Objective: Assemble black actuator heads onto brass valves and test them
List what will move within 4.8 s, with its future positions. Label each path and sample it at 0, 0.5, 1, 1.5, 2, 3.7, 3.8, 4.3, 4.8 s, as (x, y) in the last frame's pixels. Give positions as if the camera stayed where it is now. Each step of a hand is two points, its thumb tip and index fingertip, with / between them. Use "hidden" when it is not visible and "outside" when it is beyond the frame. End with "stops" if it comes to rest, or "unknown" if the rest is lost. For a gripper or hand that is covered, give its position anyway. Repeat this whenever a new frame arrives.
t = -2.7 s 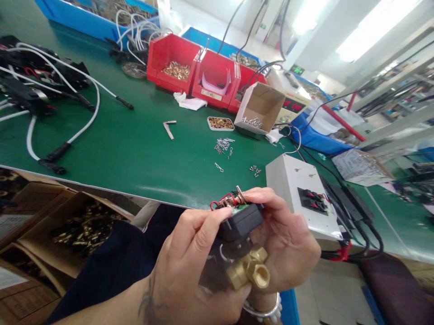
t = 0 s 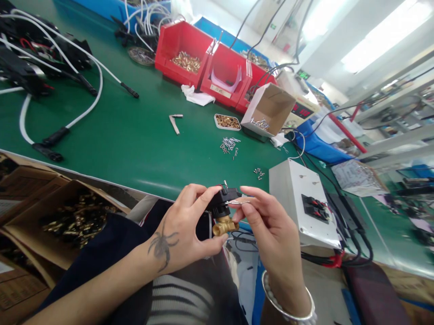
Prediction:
brass valve with black actuator head: (223, 210) (224, 211) (223, 210) (214, 196) (215, 196) (218, 190) stops
blue-handled pliers: hidden hidden hidden (250, 203) (255, 216) (238, 193) stops
small metal pin: (235, 201) (227, 208) (224, 208) hidden hidden hidden hidden hidden hidden
left hand: (220, 229)/(224, 188) (220, 228)/(224, 189) (221, 229)/(224, 188) (213, 214)/(210, 177) (214, 215)/(211, 178) (222, 214)/(215, 173) (221, 215)/(215, 173) (218, 215)/(213, 173) (215, 214)/(213, 174)
right hand: (245, 205)/(239, 193) (238, 205)/(227, 209) (234, 203)/(225, 211) (246, 210)/(250, 195) (260, 217)/(254, 208) unknown

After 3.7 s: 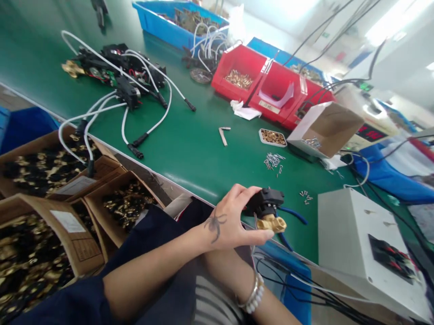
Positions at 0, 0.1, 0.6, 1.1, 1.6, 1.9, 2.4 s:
brass valve with black actuator head: (268, 210) (265, 210) (264, 212) (266, 211) (267, 222) (290, 249) (301, 266)
small metal pin: hidden hidden hidden hidden (295, 202) (309, 250) (308, 263)
left hand: (272, 238)/(266, 193) (272, 238)/(265, 192) (267, 237)/(264, 193) (263, 235)/(263, 193) (263, 241)/(265, 197) (276, 262)/(290, 210) (283, 276)/(305, 223)

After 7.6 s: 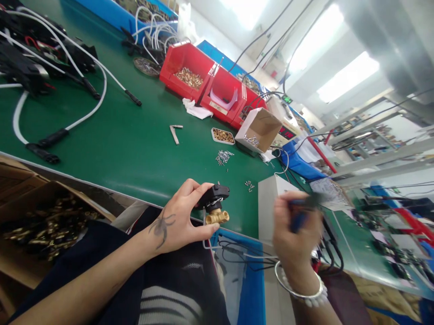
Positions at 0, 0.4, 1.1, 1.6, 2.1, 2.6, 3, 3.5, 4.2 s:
brass valve with black actuator head: (215, 203) (215, 202) (215, 204) (213, 202) (246, 241) (258, 257) (217, 211) (218, 210) (215, 200)
blue-handled pliers: (302, 208) (238, 209) (238, 210) (258, 198) (247, 198) (247, 198) (247, 198) (247, 198) (229, 214)
left hand: (214, 221)/(216, 188) (214, 220)/(216, 187) (215, 223)/(217, 188) (213, 222)/(213, 189) (230, 257)/(236, 210) (240, 268)/(245, 220) (215, 228)/(215, 191) (215, 227)/(216, 188) (214, 217)/(209, 201)
right hand: (270, 202)/(267, 194) (257, 207)/(251, 205) (254, 207)/(246, 204) (241, 202)/(243, 195) (294, 227)/(258, 204) (332, 247)/(271, 221) (234, 202)/(232, 193) (223, 207)/(220, 209) (219, 229)/(230, 196)

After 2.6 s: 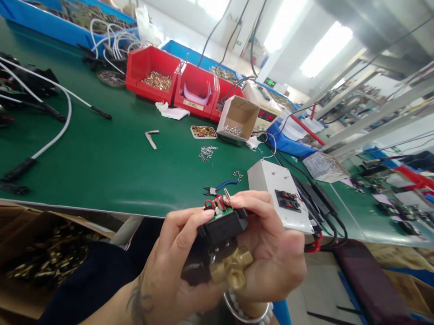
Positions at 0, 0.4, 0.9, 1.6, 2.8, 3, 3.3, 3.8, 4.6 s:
brass valve with black actuator head: (227, 244) (198, 207) (199, 205) (195, 196) (198, 198) (200, 202) stops
blue-handled pliers: (220, 189) (220, 189) (220, 189) (218, 206) (314, 186) (226, 203) (228, 205) (318, 184) (237, 199)
left hand: (221, 258)/(213, 209) (200, 224)/(192, 187) (201, 223)/(194, 184) (197, 213)/(189, 199) (199, 218)/(194, 201) (202, 220)/(196, 190) (202, 219)/(198, 181) (204, 220)/(202, 183) (204, 220)/(202, 182)
right hand: (290, 219)/(231, 205) (209, 194)/(207, 185) (202, 201)/(197, 204) (212, 224)/(218, 189) (256, 187)/(259, 179) (239, 200)/(233, 197) (244, 202)/(237, 199) (261, 187)/(259, 180) (250, 197)/(243, 193)

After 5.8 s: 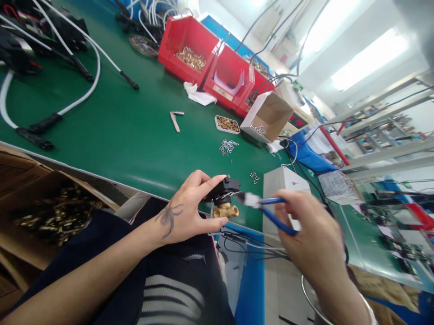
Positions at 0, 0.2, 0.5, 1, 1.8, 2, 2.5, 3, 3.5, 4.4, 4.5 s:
blue-handled pliers: (266, 207) (260, 203) (334, 209) (262, 201) (390, 212) (253, 202) (402, 224) (252, 203) (392, 214) (280, 202) (383, 219)
right hand: (277, 205)/(271, 200) (281, 206)/(275, 202) (286, 200)/(284, 195) (279, 201)/(272, 195) (300, 193)/(296, 187) (272, 199)/(265, 196) (304, 194)/(308, 186) (273, 202)/(267, 198) (298, 194)/(295, 185) (281, 200)/(276, 195) (294, 196)/(293, 190)

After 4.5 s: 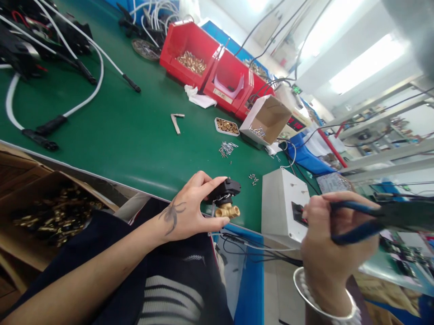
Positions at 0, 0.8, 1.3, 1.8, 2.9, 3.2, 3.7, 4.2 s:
brass valve with black actuator head: (226, 198) (229, 201) (230, 201) (231, 202) (231, 206) (230, 203) (230, 203) (229, 206)
blue-handled pliers: (373, 219) (250, 208) (330, 214) (251, 209) (250, 213) (258, 211) (299, 207) (256, 232)
left hand: (224, 217)/(228, 179) (228, 218)/(230, 181) (229, 218)/(230, 181) (229, 217)/(231, 181) (231, 220)/(234, 185) (230, 218)/(232, 183) (228, 220)/(230, 193) (227, 221)/(226, 205)
right hand: (290, 198)/(289, 192) (274, 209)/(263, 203) (289, 203)/(286, 197) (275, 210)/(266, 204) (276, 210)/(265, 205) (274, 212)/(263, 208) (260, 207)/(265, 205) (233, 224)/(236, 218)

